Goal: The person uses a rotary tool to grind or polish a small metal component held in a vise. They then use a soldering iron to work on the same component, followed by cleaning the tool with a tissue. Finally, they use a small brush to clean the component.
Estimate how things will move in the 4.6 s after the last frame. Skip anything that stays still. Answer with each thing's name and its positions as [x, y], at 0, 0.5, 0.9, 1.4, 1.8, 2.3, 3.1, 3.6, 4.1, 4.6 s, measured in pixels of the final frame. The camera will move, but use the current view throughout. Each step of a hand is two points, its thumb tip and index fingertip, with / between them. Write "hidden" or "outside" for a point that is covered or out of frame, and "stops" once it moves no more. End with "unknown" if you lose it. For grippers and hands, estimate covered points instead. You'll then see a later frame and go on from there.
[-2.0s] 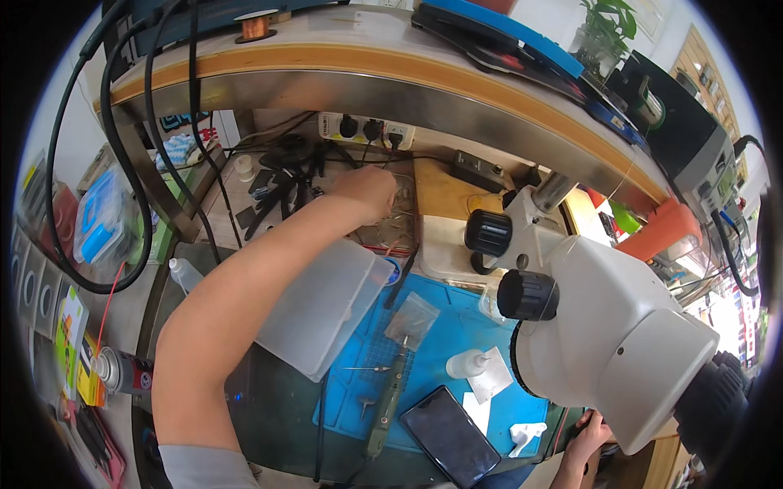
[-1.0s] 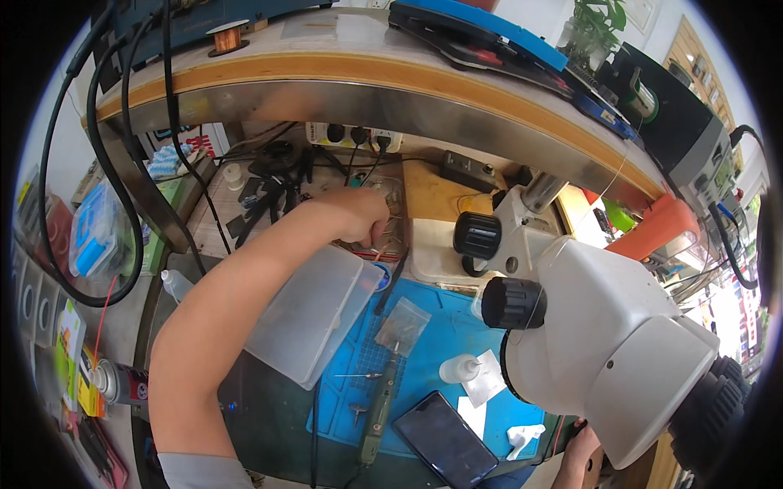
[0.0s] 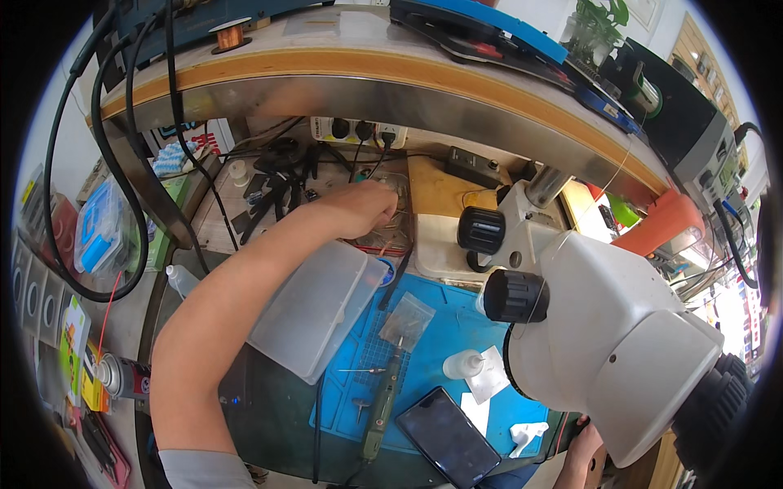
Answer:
left hand: [380, 223]/[381, 219] [375, 229]/[376, 226] [366, 227]/[368, 226] [368, 223]/[371, 224] [373, 226]/[373, 220] [374, 221]/[377, 220] [377, 224]/[381, 221] [385, 237]/[385, 235] [378, 237]/[383, 228] [383, 233]/[385, 223]
right hand: [598, 410]/[592, 408] [600, 406]/[595, 403] [600, 404]/[597, 397] [599, 404]/[598, 397] [597, 403]/[598, 395] [599, 398]/[596, 395] [595, 398]/[594, 398] [597, 400]/[598, 394] stops

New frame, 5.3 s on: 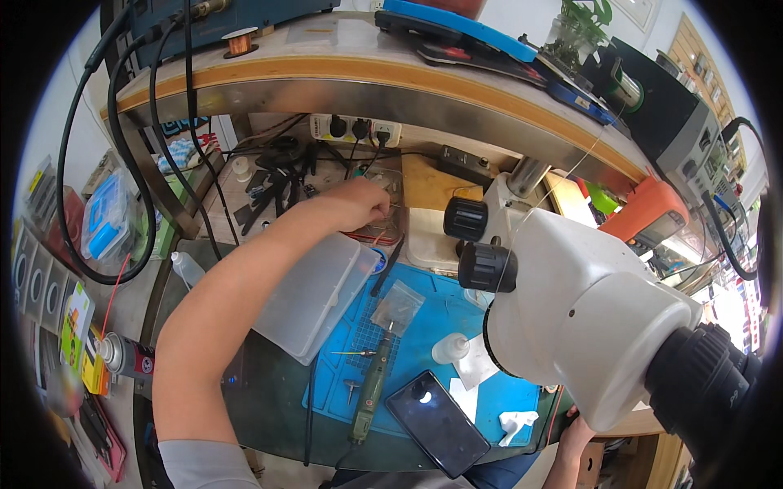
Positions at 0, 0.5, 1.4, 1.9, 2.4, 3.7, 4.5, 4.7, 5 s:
black pen-shaped rotary tool: hidden hidden [545, 480] [587, 451] [606, 458] [641, 429] [655, 385] [656, 361] [655, 340]
small metal grinding bit: hidden hidden [558, 478] [601, 444] [616, 450] hidden [653, 360] [656, 335] [656, 312]
left hand: [374, 220]/[377, 215] [355, 214]/[356, 213] [551, 477]/[556, 471] [597, 448]/[598, 442] [613, 454]/[615, 449] [646, 417]/[642, 417] [629, 397]/[630, 381] [653, 349]/[658, 333] [649, 318]/[654, 300]
right hand: [590, 397]/[592, 392] [591, 389]/[588, 390] [530, 485]/[543, 473] [576, 456]/[581, 444] [599, 460]/[597, 449] [632, 436]/[637, 415] [652, 394]/[654, 366] [658, 370]/[654, 339] [657, 350]/[652, 317]

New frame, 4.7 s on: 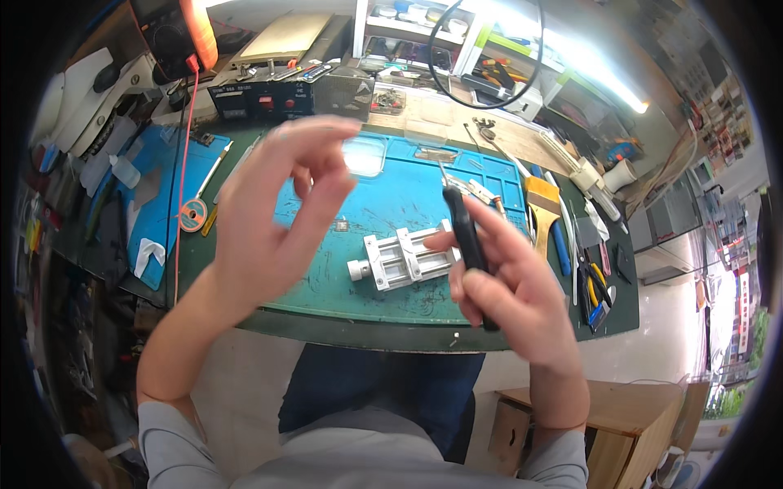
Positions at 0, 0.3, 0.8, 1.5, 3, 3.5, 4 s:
black pen-shaped rotary tool: [470, 251] [437, 183] [430, 206] [433, 179] [489, 200] [453, 197] [463, 184]
small metal grinding bit: [443, 175] [398, 106] [385, 132] hidden hidden hidden hidden
left hand: [338, 170]/[346, 126] [324, 102]/[326, 66] [382, 193]/[409, 160] [391, 198]/[416, 129] [380, 323]/[352, 220] [364, 301]/[369, 241] [366, 293]/[370, 233]
right hand: [470, 273]/[461, 195] [435, 207]/[418, 132] [428, 230]/[404, 167] [463, 203]/[427, 143] [394, 236]/[413, 223] [351, 237]/[382, 242] [352, 232]/[379, 231]

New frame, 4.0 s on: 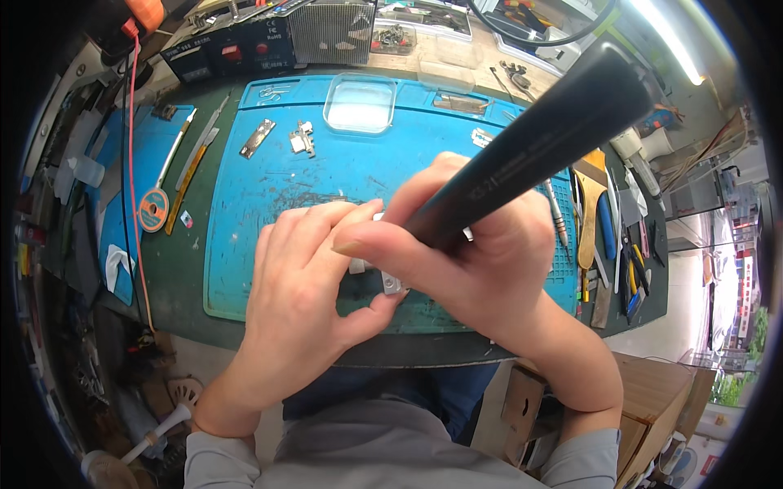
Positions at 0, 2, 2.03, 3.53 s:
black pen-shaped rotary tool: [526, 153] [559, 221] stops
left hand: [377, 292]/[378, 216] [386, 289]/[376, 219] [386, 289]/[376, 219] [381, 310]/[371, 236]
right hand: [352, 227]/[393, 224] [344, 274]/[394, 265] [344, 275]/[393, 267] [336, 277]/[400, 277]

